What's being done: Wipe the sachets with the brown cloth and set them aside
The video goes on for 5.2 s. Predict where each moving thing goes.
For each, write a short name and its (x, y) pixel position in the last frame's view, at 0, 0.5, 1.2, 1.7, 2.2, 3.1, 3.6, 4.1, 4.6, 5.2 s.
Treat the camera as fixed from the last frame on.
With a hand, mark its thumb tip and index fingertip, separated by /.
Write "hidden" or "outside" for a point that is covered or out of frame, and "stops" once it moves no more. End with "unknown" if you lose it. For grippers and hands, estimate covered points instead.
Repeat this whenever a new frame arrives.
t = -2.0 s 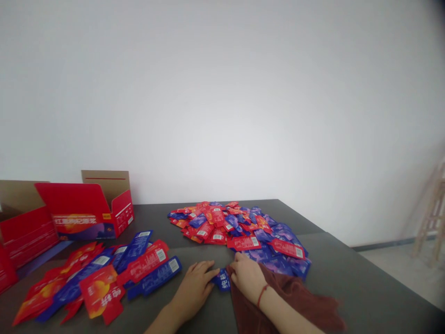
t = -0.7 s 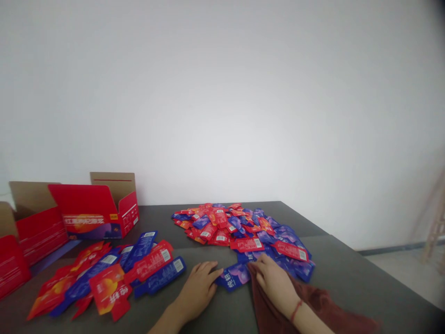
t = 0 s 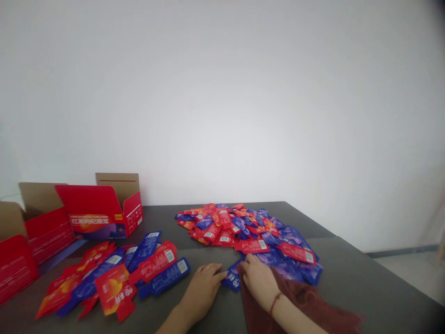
brown cloth: (299, 300) (287, 296) (311, 302) (310, 304) (290, 298) (279, 292) (282, 295) (281, 293) (280, 295) (298, 300)
blue sachet: (234, 276) (229, 276) (233, 264) (230, 274) (226, 276) (220, 271) (222, 273) (221, 272) (220, 271) (239, 264)
left hand: (217, 284)/(228, 275) (221, 281)/(230, 279) (226, 266)/(223, 270) (212, 277)/(213, 269) (208, 275)/(214, 262) (208, 274)/(216, 263) (207, 271)/(216, 262) (206, 272)/(216, 263) (204, 273)/(215, 263) (225, 293)/(234, 270)
right hand: (247, 271)/(242, 271) (235, 277)/(233, 281) (265, 266)/(256, 261) (254, 277)/(251, 283) (238, 261)/(235, 265) (228, 284)/(222, 283) (230, 270)/(229, 272) (230, 284)/(225, 285) (233, 278)/(228, 278) (250, 278)/(242, 280)

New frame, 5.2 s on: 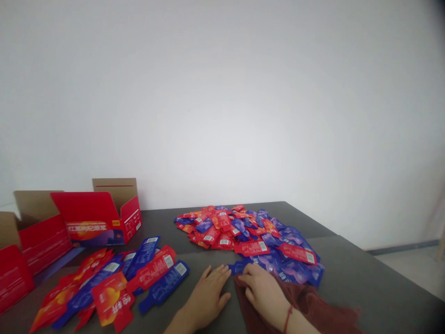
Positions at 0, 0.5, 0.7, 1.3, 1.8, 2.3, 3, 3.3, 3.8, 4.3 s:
brown cloth: (300, 303) (302, 305) (288, 299) (287, 299) (303, 308) (299, 302) (314, 302) (308, 300) (317, 305) (323, 310)
blue sachet: (240, 268) (233, 281) (228, 280) (228, 280) (234, 281) (233, 280) (232, 284) (243, 287) (183, 266) (164, 255)
left hand: (226, 298)/(235, 274) (223, 289)/(231, 273) (221, 288)/(229, 273) (220, 287)/(229, 272) (217, 281)/(228, 272) (215, 282)/(228, 273) (208, 283)/(221, 271) (245, 305)/(248, 276) (179, 279)/(195, 264) (175, 262)/(180, 244)
right hand: (251, 282)/(243, 284) (244, 278)/(241, 281) (236, 281)/(232, 282) (234, 282)/(232, 279) (247, 281)/(242, 279) (252, 293)/(241, 287) (262, 289)/(251, 288) (265, 284)/(254, 282) (267, 285)/(258, 284) (267, 285)/(258, 284)

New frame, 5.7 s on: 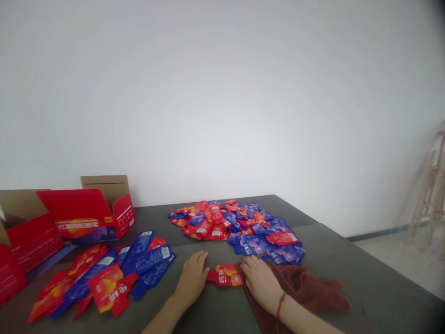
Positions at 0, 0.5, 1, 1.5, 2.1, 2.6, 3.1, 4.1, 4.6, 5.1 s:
brown cloth: (296, 290) (266, 277) (261, 282) (281, 286) (306, 285) (291, 286) (294, 285) (270, 279) (311, 290) (307, 286)
red sachet: (227, 276) (212, 276) (238, 262) (242, 264) (248, 267) (230, 273) (231, 273) (217, 274) (235, 270) (231, 264)
left hand: (205, 269)/(208, 254) (206, 270)/(211, 257) (204, 270)/(211, 258) (203, 271)/(213, 258) (214, 281)/(230, 272) (222, 285)/(229, 270) (222, 284)/(229, 273) (216, 284)/(224, 251) (221, 285)/(228, 258) (216, 269)/(220, 257)
right hand: (247, 273)/(242, 274) (222, 292)/(215, 284) (214, 281)/(212, 277) (239, 272)/(234, 270) (263, 268)/(253, 265) (244, 266)/(240, 268) (248, 271)/(242, 269) (225, 281)/(223, 277) (261, 270)/(254, 272) (261, 261)/(251, 253)

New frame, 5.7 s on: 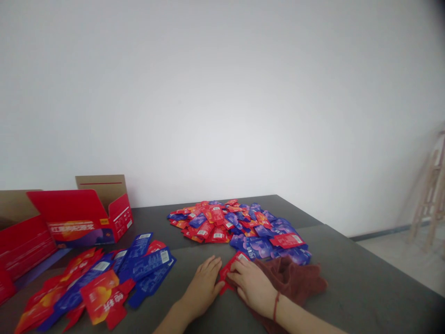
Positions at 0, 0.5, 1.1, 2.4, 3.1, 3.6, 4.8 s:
brown cloth: (284, 283) (273, 280) (304, 287) (312, 291) (313, 288) (301, 289) (305, 297)
red sachet: (229, 272) (232, 266) (237, 275) (170, 276) stops
blue sachet: (253, 251) (253, 251) (253, 251) (253, 251) (243, 271) (238, 280) (238, 277)
left hand: (221, 284)/(225, 264) (217, 285)/(224, 258) (221, 273)/(227, 258) (228, 255)/(231, 239) (234, 271)/(239, 264) (219, 278)/(223, 261) (219, 279)/(225, 261)
right hand: (237, 283)/(230, 281) (226, 280)/(224, 278) (254, 273)/(247, 274) (258, 271)/(252, 272) (262, 257)/(254, 249) (249, 268)/(242, 268) (251, 281)/(243, 280)

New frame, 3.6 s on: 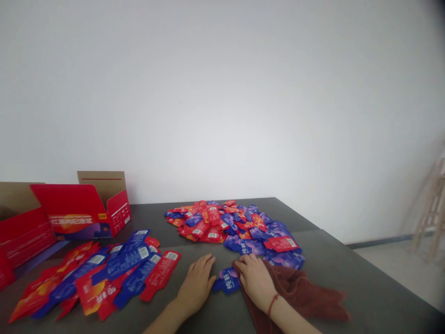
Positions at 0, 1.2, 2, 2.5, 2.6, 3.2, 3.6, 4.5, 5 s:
brown cloth: (291, 292) (295, 301) (290, 292) (299, 298) (300, 298) (310, 303) (307, 300) (277, 293) (286, 295)
blue sachet: (229, 280) (230, 278) (228, 277) (232, 277) (231, 279) (233, 275) (232, 274) (220, 280) (224, 278)
left hand: (211, 278)/(216, 261) (211, 278)/(218, 262) (211, 279)/(218, 264) (211, 278)/(218, 264) (211, 278)/(218, 263) (215, 275)/(219, 264) (221, 283)/(223, 271) (208, 277)/(213, 262) (208, 277)/(213, 262)
right hand: (241, 269)/(234, 269) (242, 283)/(234, 281) (239, 269)/(235, 271) (252, 270)/(245, 269) (252, 276)/(244, 271) (261, 276)/(252, 275) (261, 277)/(252, 275) (229, 270)/(225, 273) (236, 278)/(229, 282)

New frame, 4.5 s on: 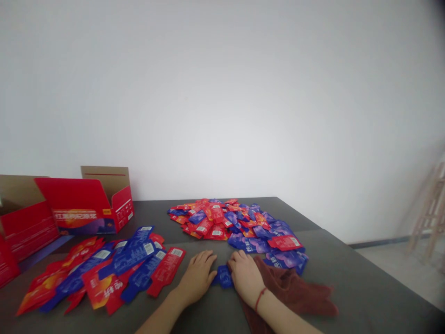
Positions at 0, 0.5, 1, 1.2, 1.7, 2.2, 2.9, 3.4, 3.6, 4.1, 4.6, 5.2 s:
brown cloth: (282, 290) (291, 293) (301, 299) (295, 297) (300, 298) (276, 288) (281, 287) (276, 289) (277, 288) (288, 288) (288, 285) (299, 289)
blue sachet: (224, 276) (228, 275) (232, 274) (230, 273) (231, 274) (218, 276) (224, 270) (226, 263) (221, 271) (225, 271) (207, 262) (167, 254)
left hand: (213, 274)/(218, 259) (213, 273)/(217, 259) (212, 272)/(218, 259) (212, 271)/(218, 259) (212, 271)/(218, 259) (211, 271)/(218, 259) (211, 270)/(218, 259) (210, 269)/(217, 259) (210, 270)/(218, 259) (222, 275)/(226, 262) (197, 267)/(211, 259) (154, 253)/(167, 247)
right hand: (233, 267)/(230, 270) (241, 275)/(234, 278) (248, 286)/(237, 284) (240, 288)/(232, 289) (247, 275)/(241, 280) (226, 275)/(221, 276) (229, 284)/(223, 286) (226, 276)/(221, 278) (232, 262)/(229, 264) (240, 270)/(235, 272) (243, 264)/(237, 266) (254, 256)/(249, 257)

